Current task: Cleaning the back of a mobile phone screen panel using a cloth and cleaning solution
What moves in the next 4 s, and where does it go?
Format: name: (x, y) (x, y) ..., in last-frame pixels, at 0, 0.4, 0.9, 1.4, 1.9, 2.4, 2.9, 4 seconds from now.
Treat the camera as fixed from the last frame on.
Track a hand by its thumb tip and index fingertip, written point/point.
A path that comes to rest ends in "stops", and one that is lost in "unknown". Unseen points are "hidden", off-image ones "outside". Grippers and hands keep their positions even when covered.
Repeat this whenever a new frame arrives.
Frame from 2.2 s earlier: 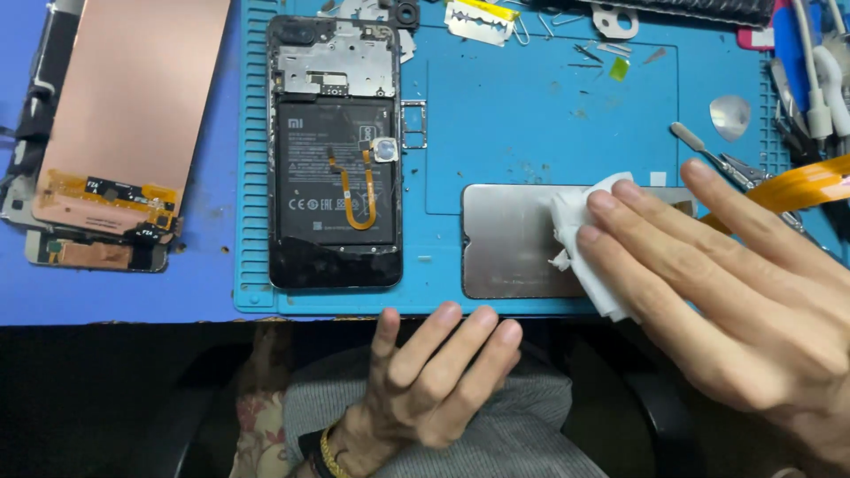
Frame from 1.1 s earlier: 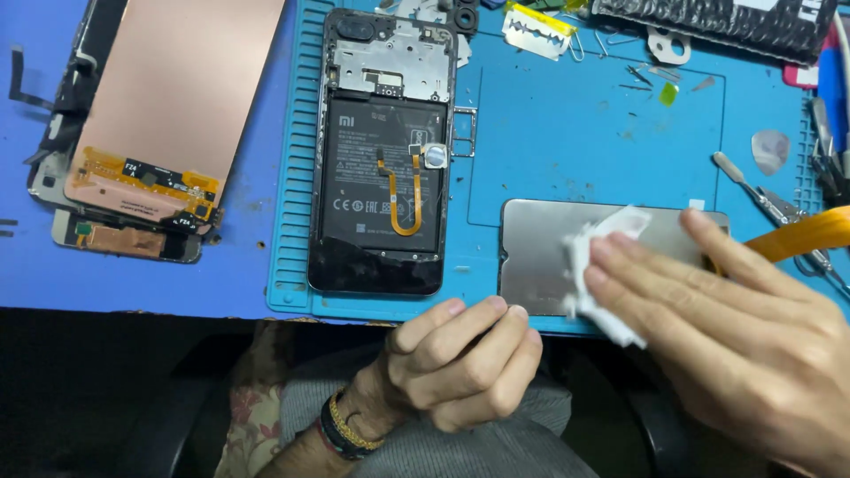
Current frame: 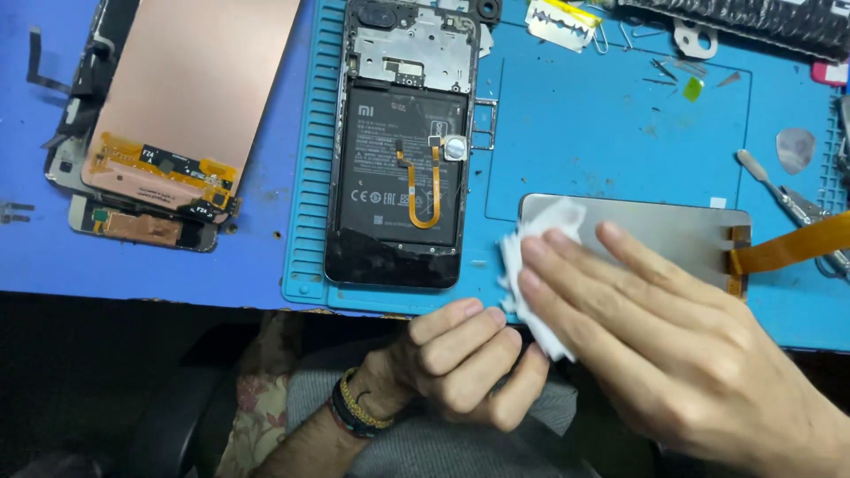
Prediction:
white cleaning cloth: (534, 266) (570, 275) (547, 254) (540, 221) (603, 209) (644, 287) (572, 243) (647, 240)
left hand: (524, 364)/(542, 355) (523, 366)/(542, 358) (521, 369)/(536, 366) (532, 364)/(541, 357) (543, 374)/(559, 374) (577, 375)/(579, 342) (571, 357)/(564, 353) (573, 353)/(568, 351)
right hand: (582, 335)/(529, 274) (617, 343)/(552, 275) (590, 319)/(538, 258) (581, 279)/(541, 226) (633, 301)/(592, 234) (670, 358)/(623, 284) (613, 305)/(595, 244) (663, 304)/(635, 243)

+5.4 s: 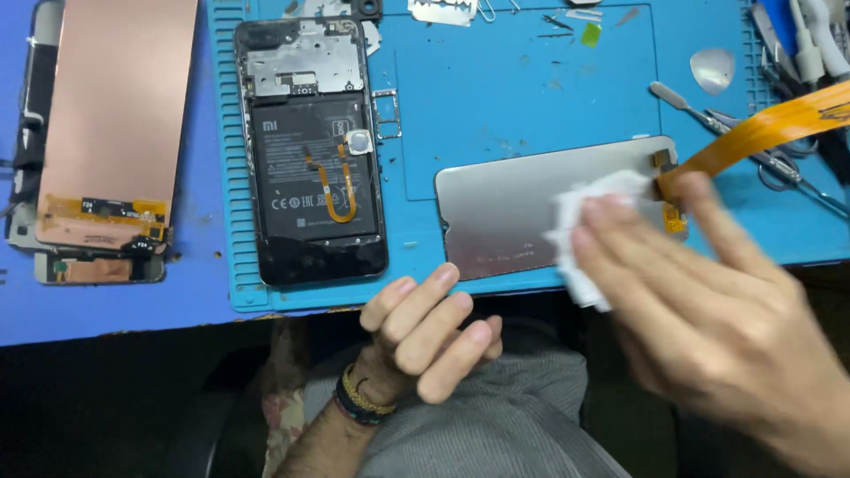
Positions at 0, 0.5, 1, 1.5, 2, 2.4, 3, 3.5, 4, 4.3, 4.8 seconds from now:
white cleaning cloth: (584, 232) (515, 258) (456, 254) (468, 241) (480, 222) (441, 268) (470, 271) (466, 257) (501, 233) (490, 247) (507, 226)
left hand: (491, 338)/(475, 334) (472, 364)/(468, 338) (456, 338)/(463, 333) (456, 336)/(461, 332) (457, 333)/(461, 333) (423, 361)/(434, 357) (424, 366)/(436, 361) (439, 340)/(448, 342) (443, 340)/(454, 340) (446, 329)/(455, 338) (449, 338)/(459, 334)
right hand: (611, 289)/(563, 240) (576, 305)/(504, 258) (512, 302)/(466, 250) (520, 291)/(476, 243) (514, 281)/(473, 236) (504, 299)/(458, 246) (530, 281)/(487, 239) (516, 304)/(471, 255) (552, 282)/(505, 240) (542, 295)/(493, 255) (554, 275)/(512, 232)

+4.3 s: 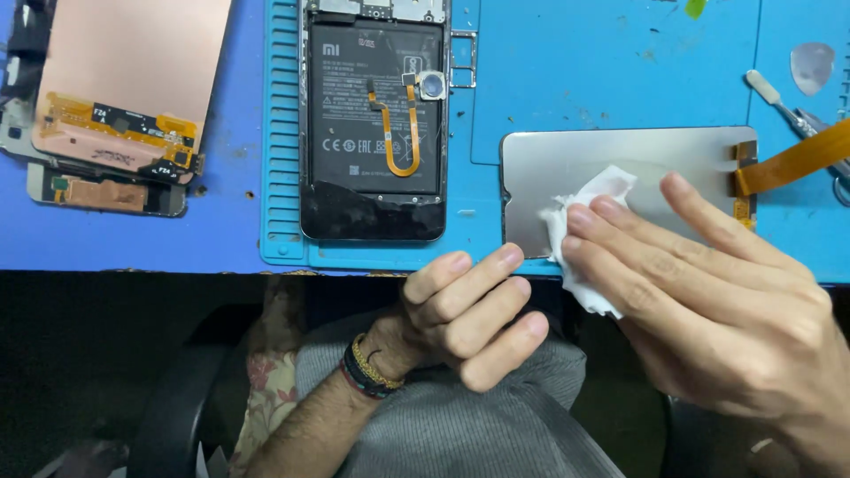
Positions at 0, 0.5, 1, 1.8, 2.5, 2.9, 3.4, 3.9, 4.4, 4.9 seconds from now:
white cleaning cloth: (582, 234) (600, 212) (713, 201) (760, 237) (824, 403) outside outside (830, 225) (786, 223) (657, 178)
left hand: (512, 318)/(527, 329) (517, 328)/(534, 326) (552, 323)/(545, 326) (591, 317)/(584, 311) (817, 438)/(826, 369) (780, 378)/(747, 345) (737, 332)/(746, 307) (717, 281)/(736, 270) (686, 316)/(683, 313) (633, 327)/(643, 311)
right hand: (640, 295)/(583, 243) (648, 273)/(607, 220) (701, 269)/(673, 206) (774, 291)/(743, 231) (840, 375)/(762, 375) outside/(829, 455) outside/(834, 252) (815, 283)/(786, 236) (786, 282)/(753, 232) (679, 230)/(649, 184)

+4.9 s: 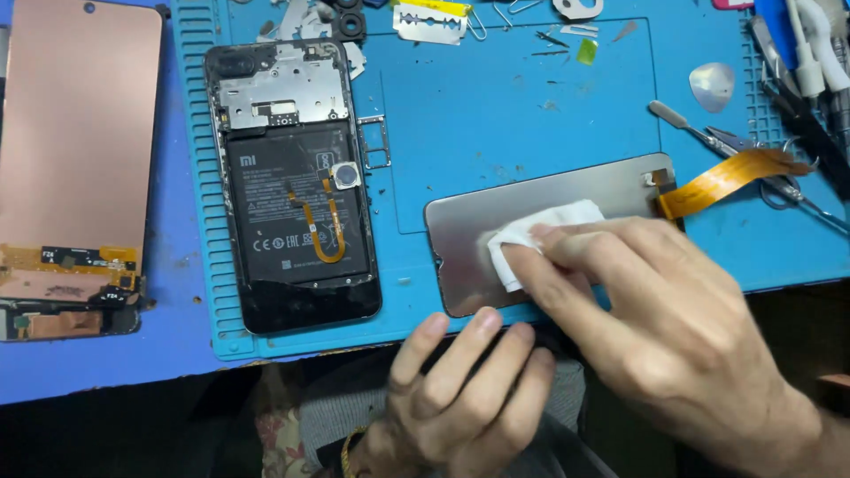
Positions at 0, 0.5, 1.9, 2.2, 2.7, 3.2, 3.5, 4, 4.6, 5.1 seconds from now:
white cleaning cloth: (534, 236) (559, 201) (467, 207) (479, 238) (645, 220) (763, 208) (751, 180) (738, 161) (704, 149) (691, 139)
orange display flex cable: (730, 173) (730, 173) (730, 173) (730, 173) (730, 173) (608, 218) (598, 238) (609, 229) (574, 233) (572, 230)
left hand: (541, 377)/(551, 358) (506, 341)/(523, 341) (513, 357)/(517, 351) (514, 367)/(519, 347) (749, 351)/(737, 326) (785, 286)/(706, 182) (779, 290)/(689, 181) (748, 282)/(669, 183) (746, 282)/(660, 184) (745, 280)/(657, 182)
right hand: (559, 284)/(530, 242) (577, 223)/(527, 216) (496, 235)/(473, 204) (515, 314)/(493, 273) unknown

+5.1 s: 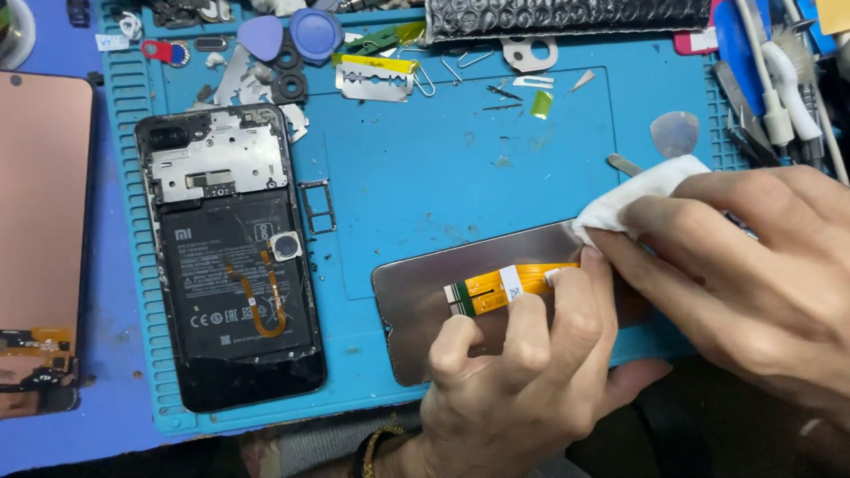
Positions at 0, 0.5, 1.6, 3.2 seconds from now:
white cleaning cloth: (630, 199) (626, 205) (784, 246) hidden
orange display flex cable: (518, 283) (521, 282) (539, 273) (539, 273)
left hand: (668, 370)/(591, 247) (662, 372)/(592, 255) (636, 358)/(611, 304) (680, 390)/(662, 348)
right hand: (654, 297)/(609, 218) (662, 290)/(611, 221) (777, 427)/(744, 257) unknown

